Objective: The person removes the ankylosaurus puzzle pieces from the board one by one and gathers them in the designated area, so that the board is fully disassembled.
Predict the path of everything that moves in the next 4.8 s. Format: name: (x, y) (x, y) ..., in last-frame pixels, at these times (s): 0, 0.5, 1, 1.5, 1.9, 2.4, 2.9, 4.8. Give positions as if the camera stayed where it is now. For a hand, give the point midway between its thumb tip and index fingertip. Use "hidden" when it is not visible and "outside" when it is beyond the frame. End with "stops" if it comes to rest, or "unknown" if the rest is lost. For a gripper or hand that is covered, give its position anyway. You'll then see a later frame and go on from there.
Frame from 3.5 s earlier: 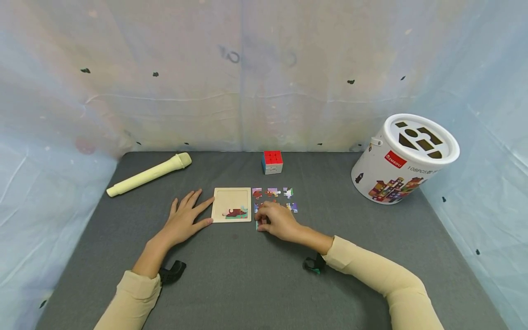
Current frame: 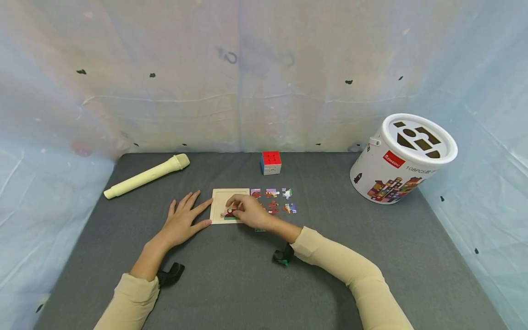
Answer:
red puzzle edge piece with green strip: (229, 214) (230, 214) (256, 212) (273, 221) stops
right hand: (225, 211) (228, 210) (254, 208) (271, 218) (271, 221) stops

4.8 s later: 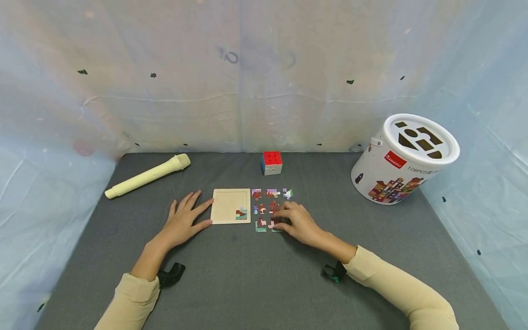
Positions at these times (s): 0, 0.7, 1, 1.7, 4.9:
teal and red puzzle corner piece: (241, 214) (241, 214) (241, 215) (242, 213) (292, 225)
right hand: (269, 224) (242, 211) (237, 212) (235, 211) (284, 227)

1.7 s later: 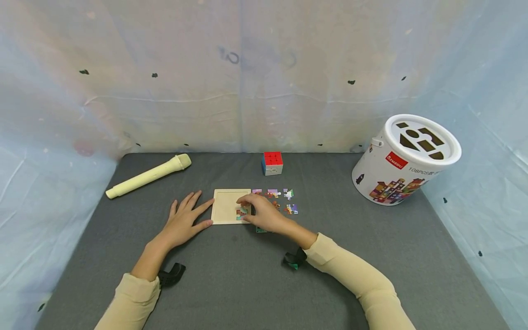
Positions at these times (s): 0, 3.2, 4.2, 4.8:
teal and red puzzle corner piece: (243, 214) (293, 225) stops
right hand: (236, 212) (285, 227) (285, 229) unknown

